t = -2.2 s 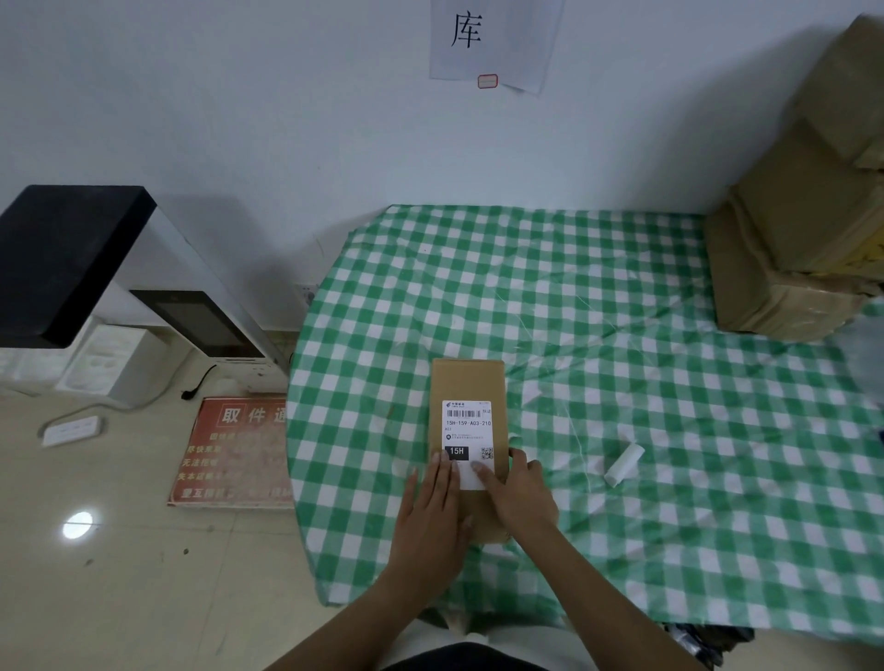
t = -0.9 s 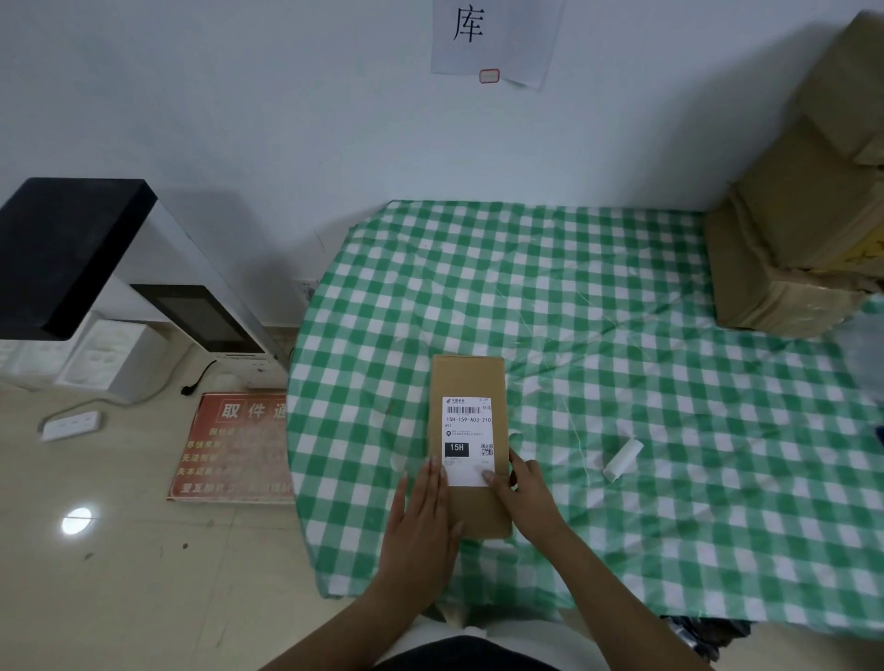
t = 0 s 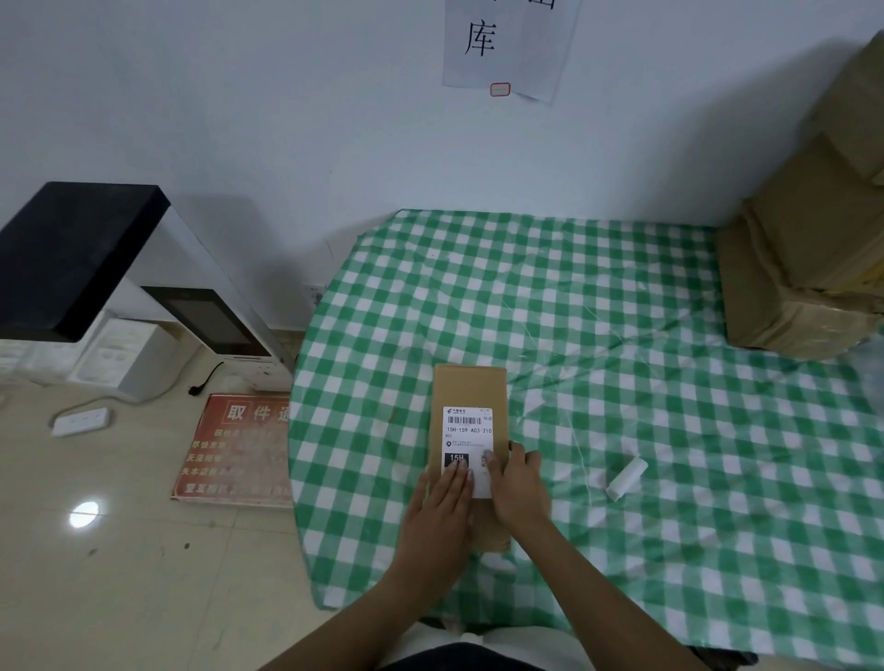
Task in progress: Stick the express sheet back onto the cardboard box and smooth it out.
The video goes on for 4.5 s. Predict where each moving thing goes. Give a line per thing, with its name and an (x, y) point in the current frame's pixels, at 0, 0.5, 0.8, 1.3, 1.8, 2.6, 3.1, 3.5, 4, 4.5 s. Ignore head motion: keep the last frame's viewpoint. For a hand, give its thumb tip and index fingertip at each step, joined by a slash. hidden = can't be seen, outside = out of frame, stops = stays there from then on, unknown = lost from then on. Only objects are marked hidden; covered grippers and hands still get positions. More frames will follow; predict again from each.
left hand: (468, 524)/(462, 492) (467, 517)/(465, 489) (471, 509)/(465, 485) (476, 486)/(467, 474) (463, 457)/(447, 443) (462, 455)/(446, 447) (477, 435)/(429, 418) (458, 419)/(446, 434) (474, 419)/(445, 443) (454, 408)/(442, 456)
right hand: (487, 451)/(508, 445) (491, 425)/(511, 439) (477, 428)/(510, 438) (482, 421)/(511, 430) (482, 421)/(510, 433) (479, 422)/(508, 432) stops

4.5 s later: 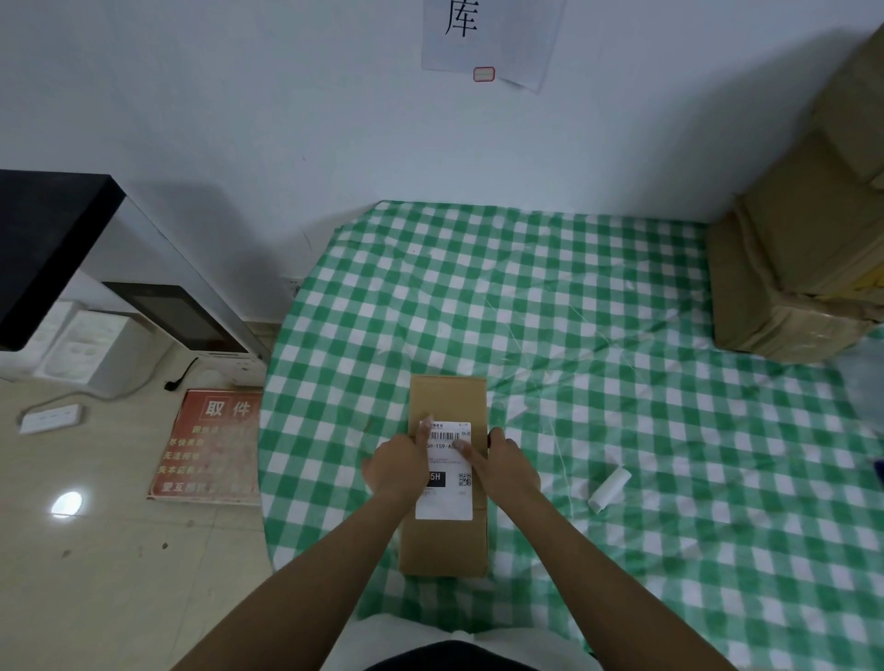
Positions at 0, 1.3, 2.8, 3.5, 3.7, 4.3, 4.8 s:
left hand: (431, 421)/(418, 471) (458, 424)/(421, 473) (427, 414)/(425, 471) (422, 444)/(412, 436) (435, 461)/(417, 439) (418, 459)/(410, 439) (436, 514)/(403, 450)
right hand: (450, 437)/(480, 448) (460, 415)/(477, 450) (461, 415)/(479, 449) (460, 450)/(483, 467) (453, 466)/(478, 468) (462, 471)/(473, 473) (445, 501)/(463, 477)

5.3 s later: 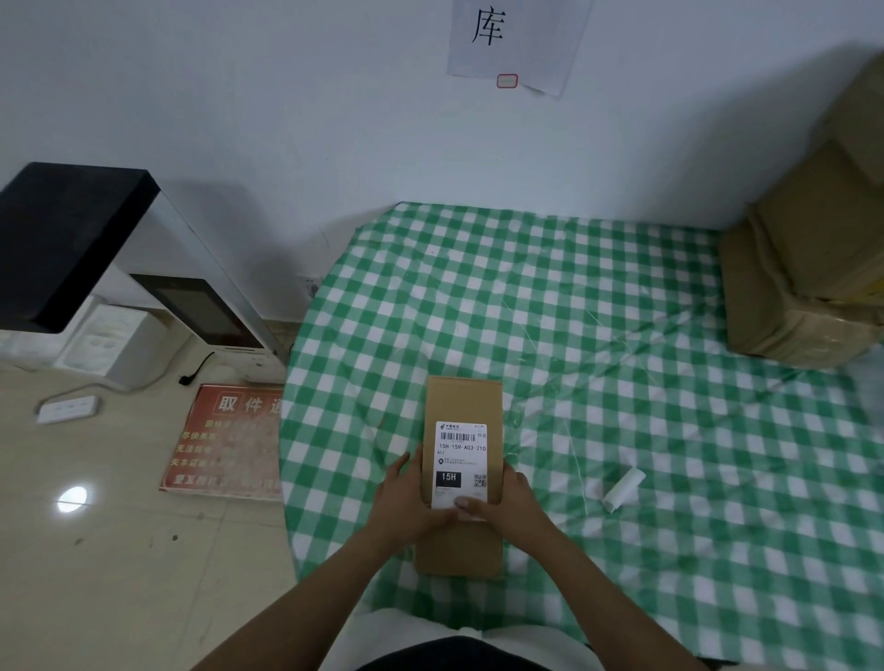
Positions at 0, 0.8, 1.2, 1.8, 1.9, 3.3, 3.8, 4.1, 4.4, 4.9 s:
brown cardboard box with shipping label: (461, 475) (461, 475) (461, 475) (461, 475) (461, 475) (461, 475) (461, 475) (461, 475) (460, 471) (462, 431)
left hand: (470, 511)/(433, 443) (465, 531)/(433, 450) (461, 532)/(433, 454) (436, 525)/(427, 452) (438, 524)/(425, 452) (450, 468)/(427, 444) (441, 489)/(428, 453) (422, 473)/(427, 493) (419, 475)/(421, 491) (441, 417)/(440, 432)
right hand: (452, 506)/(476, 465) (463, 534)/(476, 463) (468, 535)/(478, 461) (487, 533)/(494, 467) (487, 532)/(495, 467) (473, 473)/(477, 443) (482, 481)/(488, 451) (500, 476)/(520, 447) (513, 476)/(497, 481) (487, 441)/(495, 413)

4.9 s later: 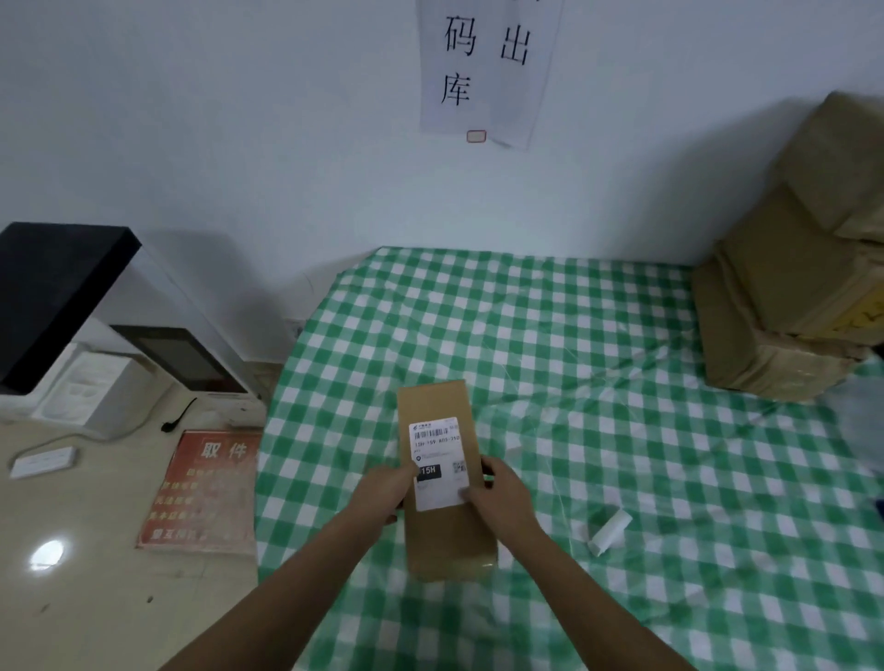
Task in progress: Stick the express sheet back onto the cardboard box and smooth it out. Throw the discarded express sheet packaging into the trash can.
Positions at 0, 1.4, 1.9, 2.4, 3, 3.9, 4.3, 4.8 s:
brown cardboard box with shipping label: (443, 477) (443, 301) (442, 304) (434, 303) stops
curled white label backing paper: (609, 531) (609, 531) (609, 531) (609, 531) (611, 522) (622, 606) outside outside
left hand: (418, 467)/(418, 482) (431, 276)/(439, 283) (423, 300)/(420, 307) (418, 366)/(412, 363) (457, 441)/(466, 440) (476, 499)/(485, 499) (533, 570)/(542, 575) outside
right hand: (465, 491)/(474, 460) (461, 314)/(470, 291) (481, 350)/(480, 329) (547, 455)/(543, 442) (592, 540)/(601, 522) (621, 628)/(621, 611) outside outside

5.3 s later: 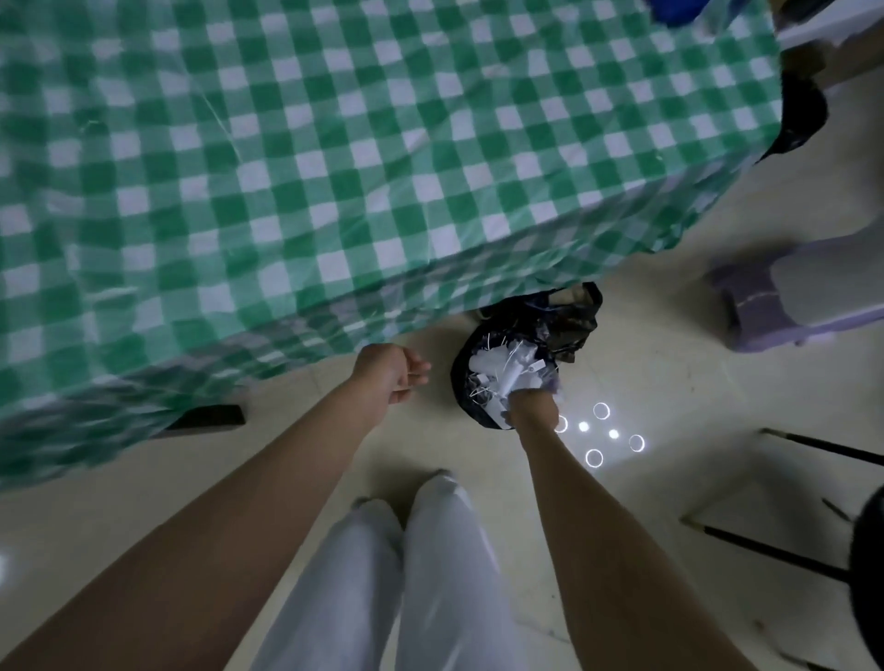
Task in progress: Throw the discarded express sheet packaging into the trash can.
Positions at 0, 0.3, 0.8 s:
right hand: (513, 395)/(510, 401) (515, 394)/(514, 386) (541, 398)/(539, 387)

